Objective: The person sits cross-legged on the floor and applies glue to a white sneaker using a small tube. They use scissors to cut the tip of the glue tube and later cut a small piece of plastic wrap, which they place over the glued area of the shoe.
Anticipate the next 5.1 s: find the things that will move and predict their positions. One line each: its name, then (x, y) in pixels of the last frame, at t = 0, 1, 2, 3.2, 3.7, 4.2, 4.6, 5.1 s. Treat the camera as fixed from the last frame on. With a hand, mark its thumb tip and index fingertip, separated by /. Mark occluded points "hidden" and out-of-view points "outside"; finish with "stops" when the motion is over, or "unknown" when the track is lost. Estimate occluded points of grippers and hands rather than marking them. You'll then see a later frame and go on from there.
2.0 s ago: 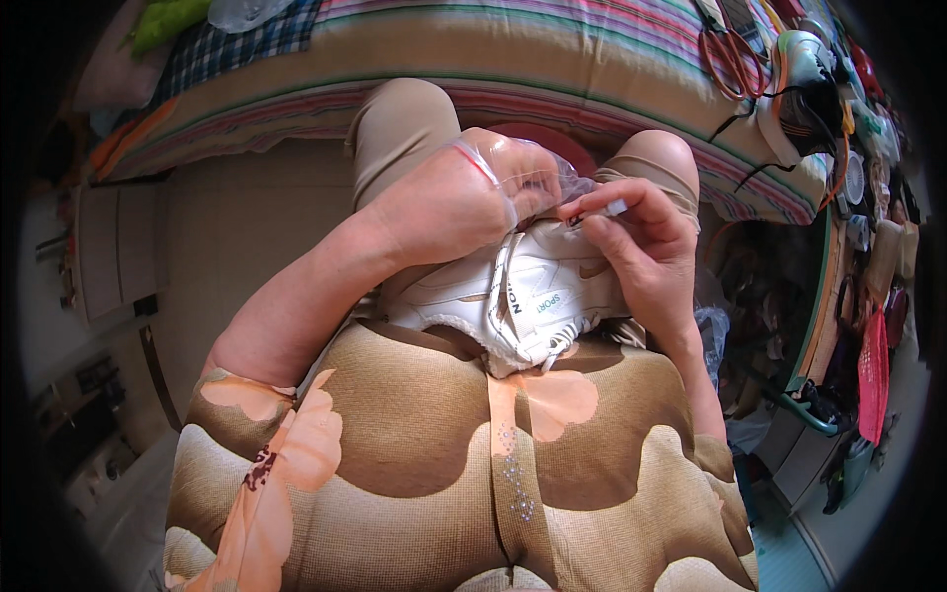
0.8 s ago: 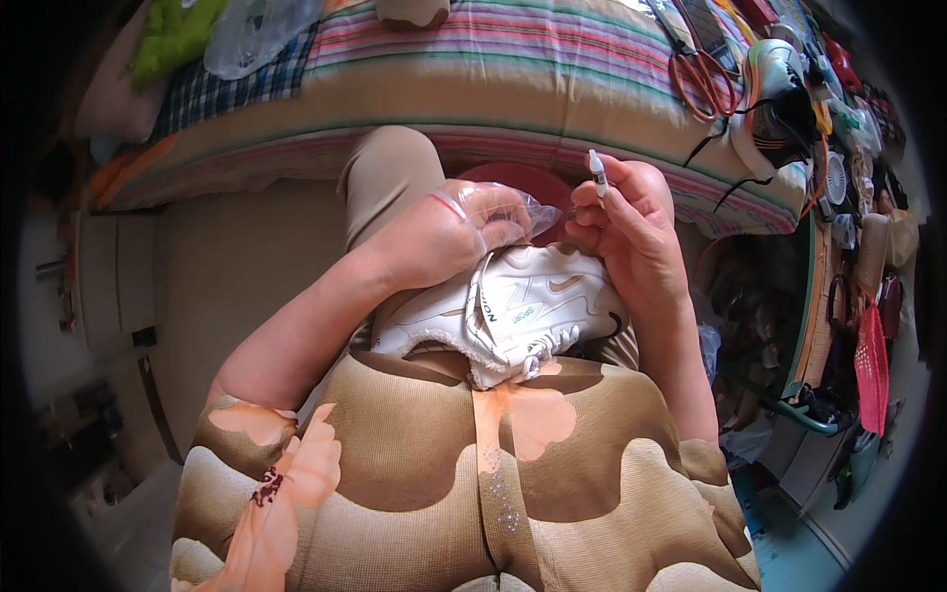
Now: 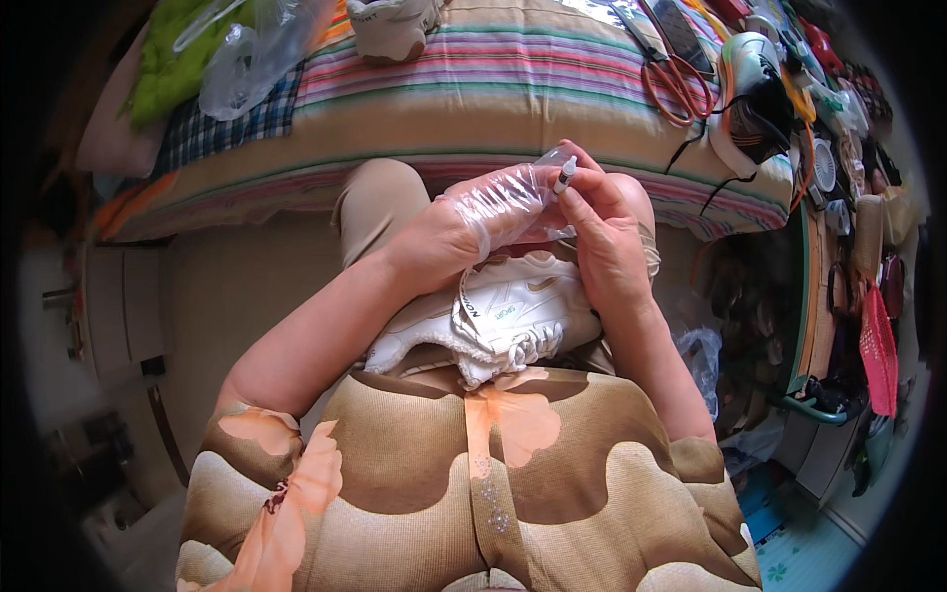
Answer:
small glue tube: (562, 181) (494, 141) (535, 186) (547, 190) (552, 199) (552, 201) (550, 208) (552, 215)
orange-handled scissors: (663, 67) (660, 62) (604, 158) (570, 224) (575, 233) (571, 237) (572, 243) (567, 248)
left hand: (535, 202)/(562, 180) (473, 165)/(505, 174) (518, 205)/(541, 213) (520, 208)/(538, 205) (523, 215)/(546, 209) (528, 223)/(548, 217) (531, 227)/(550, 224) (542, 241)/(559, 228)
right hand: (566, 190)/(559, 173) (674, 94)/(681, 68) (545, 185)/(567, 133) (543, 266)/(576, 202) (552, 268)/(580, 205) (557, 264)/(575, 207) (554, 269)/(571, 215) (570, 272)/(575, 216)

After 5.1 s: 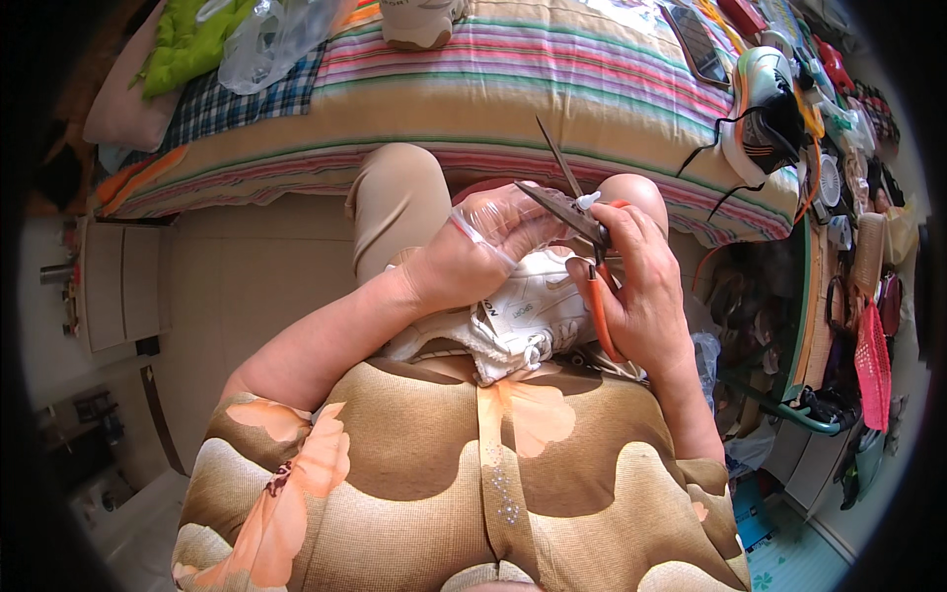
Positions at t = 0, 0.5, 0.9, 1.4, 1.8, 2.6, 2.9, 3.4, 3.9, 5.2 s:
small glue tube: (574, 207) (572, 205) (568, 151) (557, 116) (541, 137) (507, 146) (515, 163) (528, 189) (513, 173) (518, 166)
orange-handled scissors: (595, 237) (594, 233) (597, 186) (618, 146) (662, 79) (655, 68) stops
white glue tube nozzle: hidden hidden hidden hidden hidden outside outside (558, 131) (574, 164) (560, 235)
left hand: (563, 232)/(579, 221) (560, 222)/(580, 206) (561, 167)/(582, 160) (551, 129)/(565, 137) (538, 146)/(557, 156) (505, 154)/(521, 150) (513, 165)/(528, 153) (534, 191)/(547, 174) (523, 179)/(534, 163) (517, 185)/(527, 177)
right hand: (587, 265)/(596, 210) (600, 263)/(596, 217) (593, 209)/(605, 183) (617, 154)/(629, 144) (656, 87)/(669, 75) outside outside (560, 132)/(554, 126) (571, 172)/(572, 154) (574, 239)/(568, 232)

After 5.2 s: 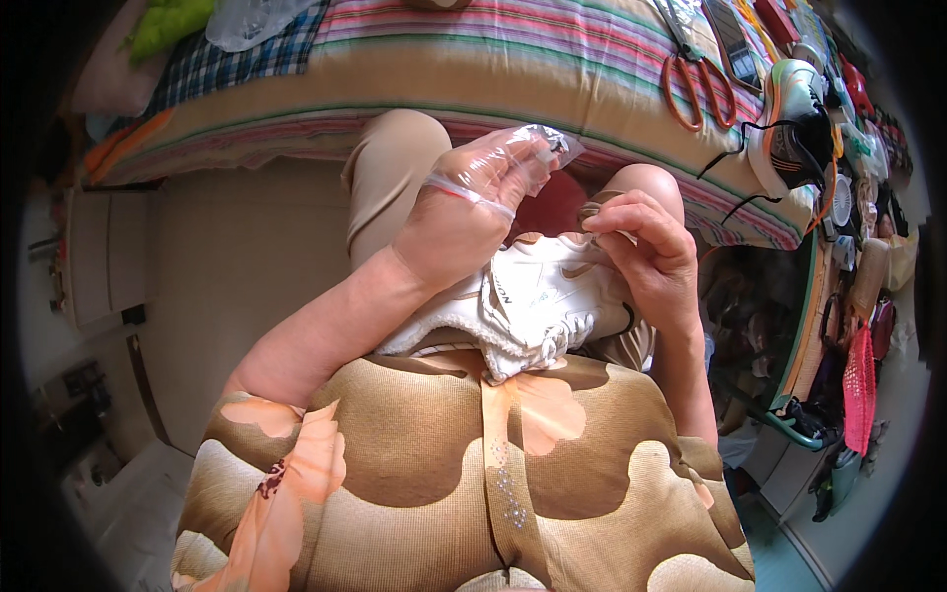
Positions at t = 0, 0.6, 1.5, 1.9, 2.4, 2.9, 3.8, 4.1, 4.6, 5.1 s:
small glue tube: (545, 148) (543, 190) (540, 188) (540, 186) (542, 202) (543, 196) (548, 199) (547, 200) (543, 196) (546, 207)
white glue tube nozzle: (583, 229) (527, 239) (530, 237) (534, 223) (532, 226) (528, 231) (527, 239) (536, 237) (550, 245) (544, 244)
white sneaker with tan swoosh: (513, 303) (495, 310) stops
left hand: (543, 169)/(553, 161) (535, 206)/(534, 209) (533, 207)/(533, 218) (536, 203)/(534, 215) (534, 220)/(531, 216) (531, 220)/(531, 216) (537, 221)/(535, 216) (535, 220)/(530, 217) (532, 216)/(531, 224) (525, 228)/(525, 223)
right hand: (597, 235)/(593, 227) (547, 240)/(553, 233) (547, 246)/(557, 240) (549, 232)/(561, 229) (550, 231)/(561, 228) (550, 233)/(554, 226) (544, 243)/(547, 233) (548, 237)/(551, 233) (558, 238)/(555, 237) (551, 241)/(548, 235)

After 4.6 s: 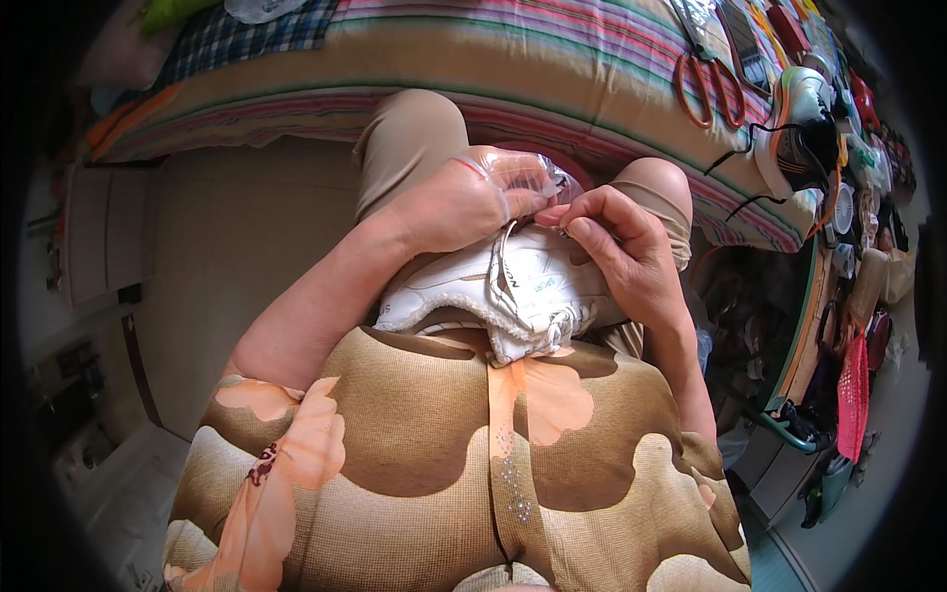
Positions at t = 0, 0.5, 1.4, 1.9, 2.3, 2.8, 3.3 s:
small glue tube: (556, 181) (558, 192) (558, 194) (553, 198) stops
white glue tube nozzle: (562, 228) (556, 228) (543, 216) (633, 202) (649, 197) (659, 198) (663, 191)
left hand: (544, 200)/(543, 208) (537, 211)/(537, 206) (543, 209)/(542, 203) (542, 215)/(538, 213) stops
right hand: (571, 221)/(567, 221) (563, 225)/(560, 219) (553, 230)/(562, 221) (645, 187)/(630, 199) (663, 180)/(647, 205) (671, 182)/(653, 201) (679, 189)/(663, 189)

